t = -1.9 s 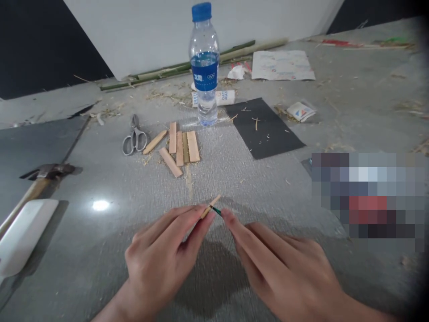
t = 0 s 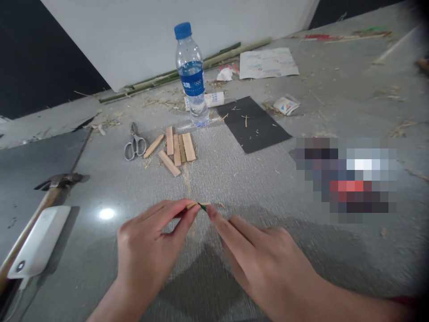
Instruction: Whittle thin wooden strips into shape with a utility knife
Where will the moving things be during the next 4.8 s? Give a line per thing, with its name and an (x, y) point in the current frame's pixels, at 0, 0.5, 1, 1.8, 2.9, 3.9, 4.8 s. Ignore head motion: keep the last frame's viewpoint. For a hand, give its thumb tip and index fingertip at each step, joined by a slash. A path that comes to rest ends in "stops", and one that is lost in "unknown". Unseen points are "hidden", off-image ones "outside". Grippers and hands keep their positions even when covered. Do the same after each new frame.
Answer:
thin pale wooden strip: (192, 205) (201, 202) (207, 203) (214, 204) (227, 196) (221, 193) (205, 186)
green utility knife: (203, 207) (207, 206) (211, 207) (229, 179) (245, 176) (250, 167) (243, 183)
left hand: (194, 205)/(194, 207) (196, 205)/(199, 203) (202, 207)/(206, 203) (204, 238)/(218, 234) (220, 215)/(228, 236) (212, 209)/(219, 227) (195, 191)/(194, 219)
right hand: (234, 237)/(210, 210) (236, 243)/(213, 210) (238, 240)/(216, 210) (223, 184)/(233, 208) (230, 184)/(238, 201) (240, 171)/(244, 183) (238, 173)/(230, 174)

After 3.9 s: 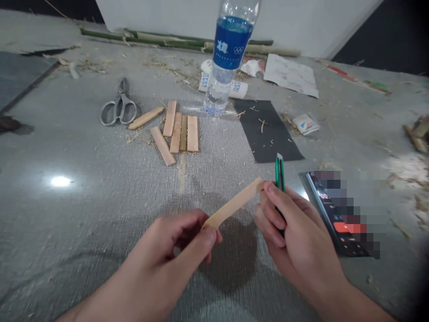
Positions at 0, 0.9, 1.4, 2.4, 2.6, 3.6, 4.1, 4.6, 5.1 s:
thin pale wooden strip: (231, 207) (214, 192) (218, 198) (223, 200) (224, 205) (221, 206) (219, 201) (224, 208) (222, 202)
green utility knife: (280, 183) (262, 200) (230, 228) (228, 233) (228, 229) (232, 234) (229, 222) (277, 183) (230, 226)
left hand: (218, 229)/(218, 254) (199, 196)/(187, 236) (199, 205)/(190, 249) (204, 203)/(191, 244) (208, 207)/(191, 257) (211, 211)/(193, 262) (207, 214)/(193, 260) (208, 223)/(192, 272) (208, 222)/(196, 265)
right hand: (263, 184)/(264, 201) (261, 187)/(244, 183) (219, 235)/(223, 249) (220, 239)/(228, 256) (221, 236)/(224, 251) (222, 242)/(229, 260) (222, 230)/(229, 252) (272, 194)/(280, 227) (225, 233)/(233, 254)

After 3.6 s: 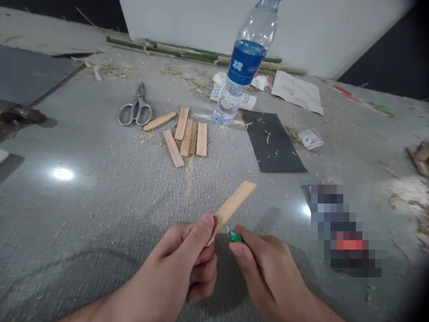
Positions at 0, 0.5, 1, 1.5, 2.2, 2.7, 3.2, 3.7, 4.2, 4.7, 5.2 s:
thin pale wooden strip: (229, 208) (227, 205) (230, 212) (229, 206) (228, 206) (235, 217) (235, 220) (241, 244) (229, 223) (225, 222) (223, 225)
green utility knife: (236, 237) (234, 226) (281, 193) (235, 230) (237, 224) (274, 190) (241, 236) (275, 213) (257, 219) (230, 243) (241, 221)
left hand: (221, 212)/(200, 259) (215, 215)/(200, 258) (215, 224)/(198, 269) (215, 223)/(201, 263) (216, 230)/(201, 275) (219, 236)/(195, 285) (226, 233)/(199, 281) (232, 245)/(210, 303) (216, 224)/(200, 270) (213, 218)/(197, 262) (208, 223)/(193, 271)
right hand: (227, 244)/(232, 262) (227, 232)/(232, 255) (276, 202)/(282, 234) (230, 236)/(235, 256) (232, 235)/(238, 253) (272, 202)/(283, 232) (230, 247)/(237, 266) (253, 213)/(259, 239) (253, 223)/(252, 252) (223, 253)/(226, 264) (237, 229)/(243, 251)

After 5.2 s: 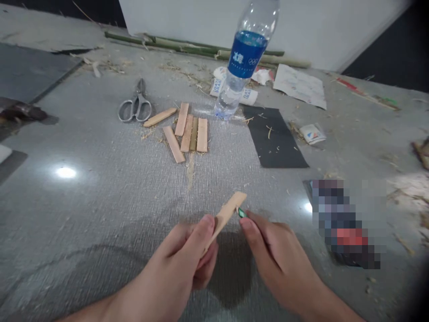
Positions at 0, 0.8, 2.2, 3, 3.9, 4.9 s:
thin pale wooden strip: (223, 218) (221, 216) (219, 215) (220, 221) (227, 238) (235, 204)
green utility knife: (242, 215) (241, 208) (230, 226) (243, 222) (264, 192) (279, 176)
left hand: (208, 216)/(194, 263) (213, 214)/(201, 257) (209, 216)/(200, 262) (208, 219)/(194, 267) (217, 238)/(196, 297) (217, 218)/(205, 247)
right hand: (238, 223)/(243, 244) (238, 217)/(241, 236) (227, 235)/(229, 248) (240, 229)/(247, 250) (269, 197)/(281, 225) (256, 175)/(257, 188)

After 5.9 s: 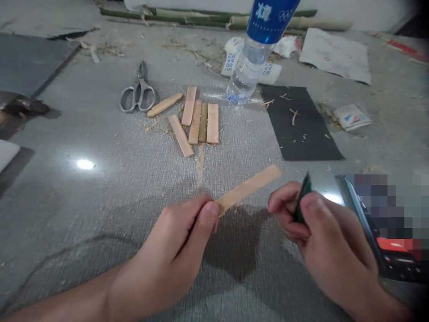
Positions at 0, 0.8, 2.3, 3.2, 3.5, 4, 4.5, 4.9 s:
thin pale wooden strip: (245, 190) (249, 192) (208, 232) (214, 244) (213, 241) (213, 235) stops
green utility knife: (303, 199) (246, 218) (246, 213) (229, 217) (228, 215) (226, 209) stops
left hand: (214, 208)/(209, 238) (217, 213)/(214, 241) (214, 222)/(208, 232) (212, 230)/(205, 254) (211, 229)/(205, 253) (210, 229)/(205, 249) (215, 225)/(208, 246) (215, 226)/(209, 247)
right hand: (295, 191)/(271, 212) (243, 225)/(232, 233) (245, 220)/(237, 212) (237, 224)/(239, 234) (235, 223)/(237, 234) (234, 221)/(236, 231) (234, 217)/(235, 227) (233, 216)/(233, 225)

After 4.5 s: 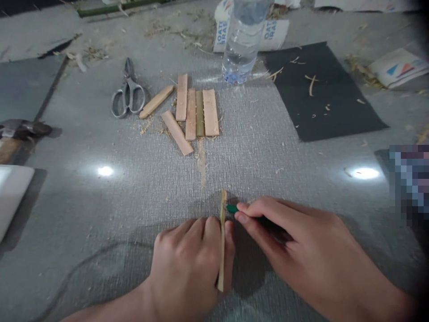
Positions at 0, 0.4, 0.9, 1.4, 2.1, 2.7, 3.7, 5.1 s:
thin pale wooden strip: (222, 240) (224, 240) (221, 239) (221, 239) (222, 236) (220, 238) (226, 232) (225, 232)
right hand: (245, 217)/(247, 229) (243, 217)/(245, 226) (241, 217)/(246, 229) (240, 215)/(244, 227) (243, 214)/(249, 224) (254, 218)/(238, 213) (258, 229)/(231, 210) (257, 230)/(231, 205)

